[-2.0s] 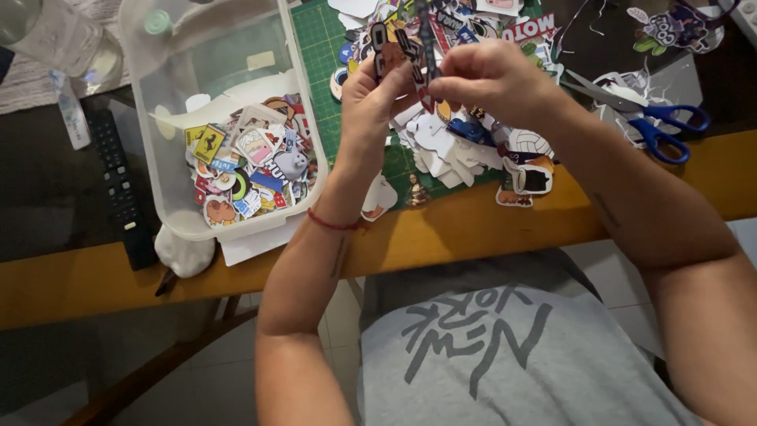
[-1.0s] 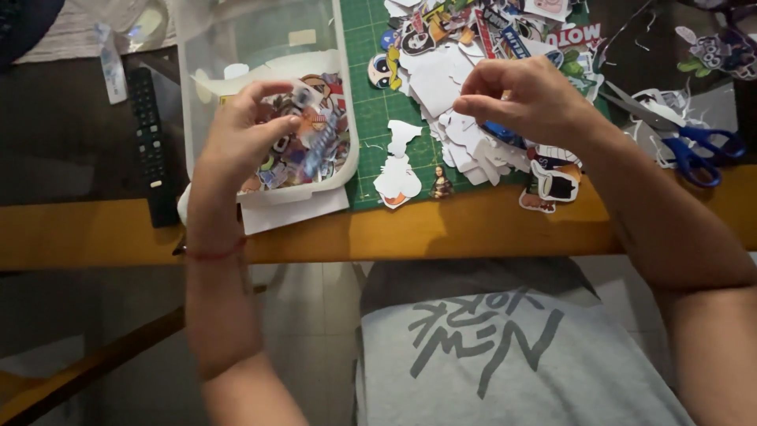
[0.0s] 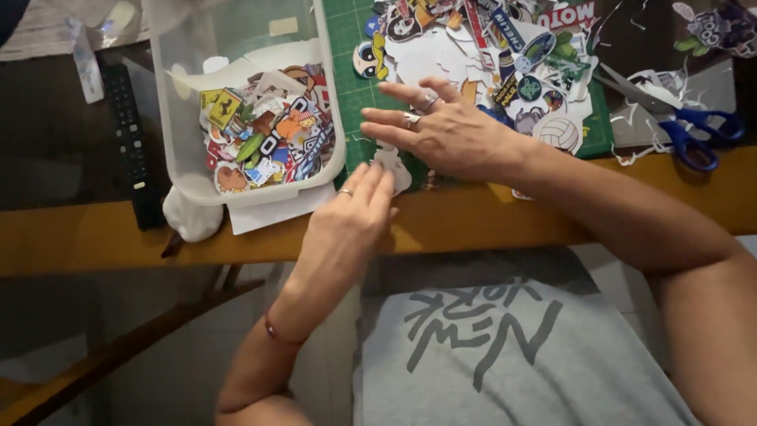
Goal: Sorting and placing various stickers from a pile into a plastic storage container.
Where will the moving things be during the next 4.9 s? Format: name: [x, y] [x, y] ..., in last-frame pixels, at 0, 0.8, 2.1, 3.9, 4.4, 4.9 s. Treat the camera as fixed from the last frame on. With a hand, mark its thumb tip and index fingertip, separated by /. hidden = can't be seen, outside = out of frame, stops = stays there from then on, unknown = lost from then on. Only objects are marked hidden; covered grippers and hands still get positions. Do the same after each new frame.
stack of assorted stickers: hidden hidden hidden [435, 67] [455, 46] [476, 22]
Mona Lisa sticker: [432, 180] [432, 180] hidden [434, 165] [501, 31] [454, 23]
left hand: [391, 210]/[390, 173] [383, 190]/[382, 161] [379, 187]/[374, 151] [428, 179]/[437, 171] [485, 55]/[488, 43] [447, 37]/[451, 9]
right hand: [414, 134]/[367, 130] [420, 133]/[410, 130] [402, 191]/[389, 153] [452, 87]/[448, 83] unknown

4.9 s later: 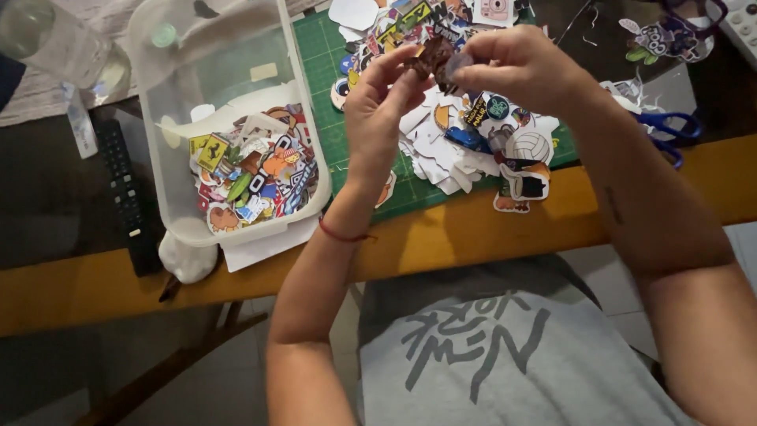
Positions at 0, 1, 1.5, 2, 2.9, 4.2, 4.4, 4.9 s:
stack of assorted stickers: [440, 62] [436, 78] [430, 71] [387, 66] [405, 73] [405, 78] [405, 71] [427, 80]
blue Michelin strip sticker: [471, 60] [471, 60] [471, 60] [471, 60] [476, 51] hidden hidden [440, 61]
left hand: [415, 77]/[415, 52] [431, 87]/[434, 64] [416, 80]/[423, 58] [391, 69]/[397, 50] [405, 78]/[410, 51] [404, 76]/[410, 50] [409, 79]/[406, 47] [432, 88]/[434, 57]
right hand: [456, 78]/[454, 84] [433, 89]/[454, 78] [446, 78]/[451, 35] [469, 45]/[465, 27] [478, 47]/[482, 44] [423, 93]/[428, 104] [424, 86]/[432, 86] [442, 62]/[448, 61]

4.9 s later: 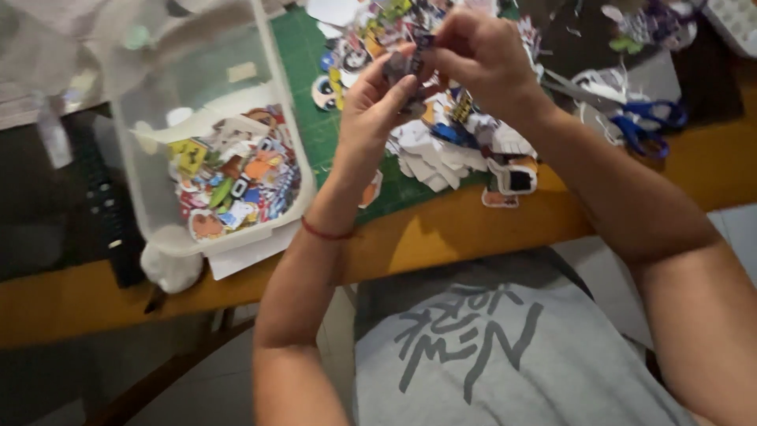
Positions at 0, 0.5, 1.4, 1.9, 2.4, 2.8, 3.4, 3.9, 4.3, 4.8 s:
stack of assorted stickers: [408, 73] [407, 80] [418, 85] [414, 80] [415, 83] [420, 91] [418, 97] [436, 107] [444, 111] [451, 113]
volleyball sticker: [510, 142] [510, 142] [510, 142] [510, 142] [510, 142] [510, 142] [510, 142] [516, 139] [519, 133] [464, 116]
black and white cup sticker: [516, 179] [516, 179] [464, 68] [448, 62] [450, 60] [436, 71] [423, 104] [433, 120] [441, 130] hidden
blue Michelin strip sticker: [420, 53] [414, 59] [414, 57] [404, 58] [405, 63] [408, 64] [402, 66] [428, 76] [438, 83] [445, 85]
left hand: [413, 82]/[413, 50] [417, 88]/[416, 57] [423, 92]/[431, 72] [423, 93]/[423, 56] [421, 95]/[423, 60] [414, 101]/[428, 65] [412, 95]/[425, 59] [427, 115]/[447, 73] [437, 122]/[454, 77] [450, 114]/[460, 83]
right hand: [423, 54]/[428, 53] [513, 155]/[511, 128] [467, 89]/[484, 100] [454, 66]/[479, 79] [456, 63]/[476, 73] [446, 81]/[453, 67] [514, 133]/[516, 100] [523, 157]/[513, 113] [522, 122]/[526, 113] [476, 110]/[490, 91]

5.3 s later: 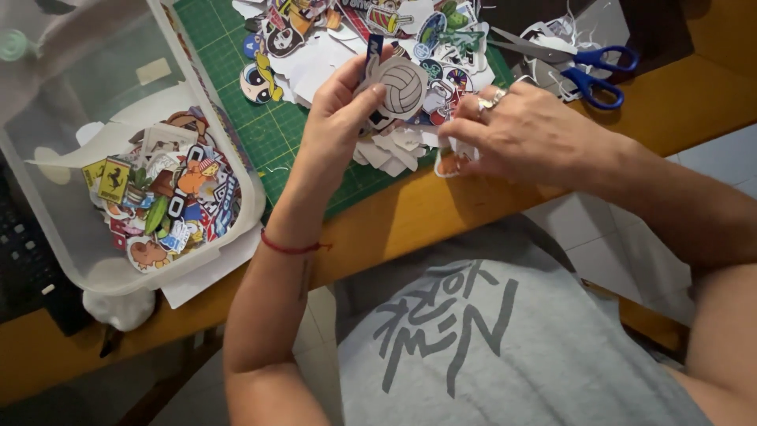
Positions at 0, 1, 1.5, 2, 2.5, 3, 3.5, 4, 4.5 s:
stack of assorted stickers: [390, 89] [310, 48] [265, 36] [265, 48] [267, 35] [282, 37] [329, 58] [316, 54] [315, 52]
volleyball sticker: [399, 88] [315, 40] [266, 24] [262, 41] [267, 23] [287, 26] [326, 34] [313, 39] [312, 36]
round orange capybara sticker: hidden [319, 182] [319, 182] [319, 182] [314, 191] [318, 197] [326, 52] [317, 74] [314, 69]
small orange animal sticker: [452, 163] [425, 134] [411, 118] stops
blue Michelin strip sticker: [374, 53] [271, 13] hidden hidden hidden [231, 5] [262, 13] [285, 19] [278, 14]
left hand: [384, 86]/[390, 48] [302, 50]/[290, 10] [253, 47]/[230, 9] [246, 42]/[230, 9] [258, 47]/[236, 5] [274, 46]/outside [320, 59]/[320, 26] [313, 51]/[314, 31] [309, 50]/[301, 19]
right hand: [454, 169]/[442, 126] [416, 129]/[403, 99] [631, 423]/[659, 380] [622, 354]/[615, 363] [338, 197]/[297, 173] [332, 209]/[310, 189] [328, 44]/[335, 48] [345, 58]/[325, 67] outside

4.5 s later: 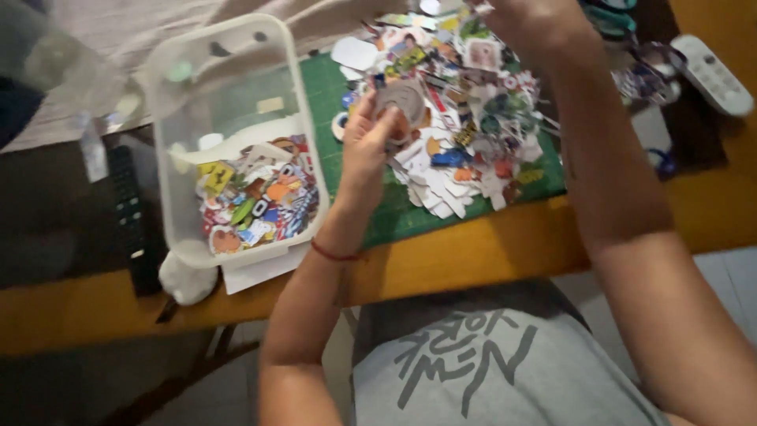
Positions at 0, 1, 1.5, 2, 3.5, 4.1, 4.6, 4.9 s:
stack of assorted stickers: [399, 112] [392, 106] [388, 108] [369, 101] [398, 107] [399, 101] [394, 98] [384, 101]
blue Michelin strip sticker: [378, 82] [370, 77] [363, 75] [345, 76] [381, 80] [385, 80] [375, 75] [359, 73]
green cartoon sticker: hidden [424, 48] [391, 101] [371, 105] [402, 106] [396, 104] [390, 101] [379, 97]
yellow and black Acerbis strip sticker: [407, 59] [407, 59] [407, 59] [407, 59] hidden hidden [404, 86] [399, 72]
left hand: [395, 110]/[393, 87] [383, 104]/[379, 85] [373, 97]/[384, 85] [367, 111]/[364, 83] [389, 113]/[391, 87] [400, 106]/[405, 92] [395, 106]/[394, 87] [382, 100]/[382, 82]
right hand: [485, 17]/[469, 4] [436, 32]/[440, 28] [398, 80]/[399, 73] [414, 32]/[410, 22] [424, 89]/[422, 87] [409, 92]/[426, 83] [414, 88]/[423, 77] [420, 43]/[417, 39]

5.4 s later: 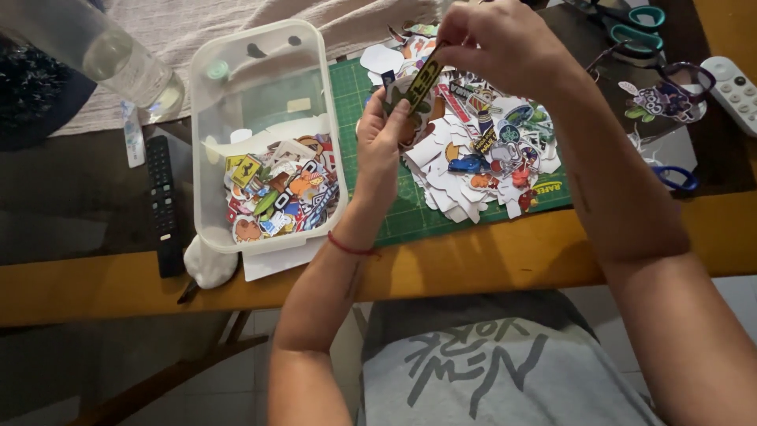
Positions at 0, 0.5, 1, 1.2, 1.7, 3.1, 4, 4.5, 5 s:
stack of assorted stickers: [408, 106] [406, 106] [399, 99] [384, 98] [385, 98] [395, 98] [397, 99] [387, 98] [370, 95]
blue Michelin strip sticker: [388, 78] [384, 79] [377, 82] [359, 81] [362, 80] hidden hidden hidden hidden
yellow and black Acerbis strip sticker: [425, 78] [449, 43] [396, 83] [376, 82] [378, 82] [376, 83] [376, 83] [368, 76] [350, 77]
left hand: [406, 105]/[406, 89] [401, 107]/[403, 91] [398, 110]/[396, 90] [381, 107]/[379, 87] [381, 106]/[366, 84] [390, 103]/[388, 84] [392, 106]/[375, 85] [385, 104]/[381, 82] [369, 105]/[346, 86]
right hand: [437, 56]/[443, 44] [449, 20]/[447, 8] [433, 39]/[431, 31] [450, 37]/[452, 29] [448, 60]/[446, 42] [437, 42]/[429, 40] [426, 44]/[429, 37] [410, 77]/[416, 71] [429, 89]/[430, 78]

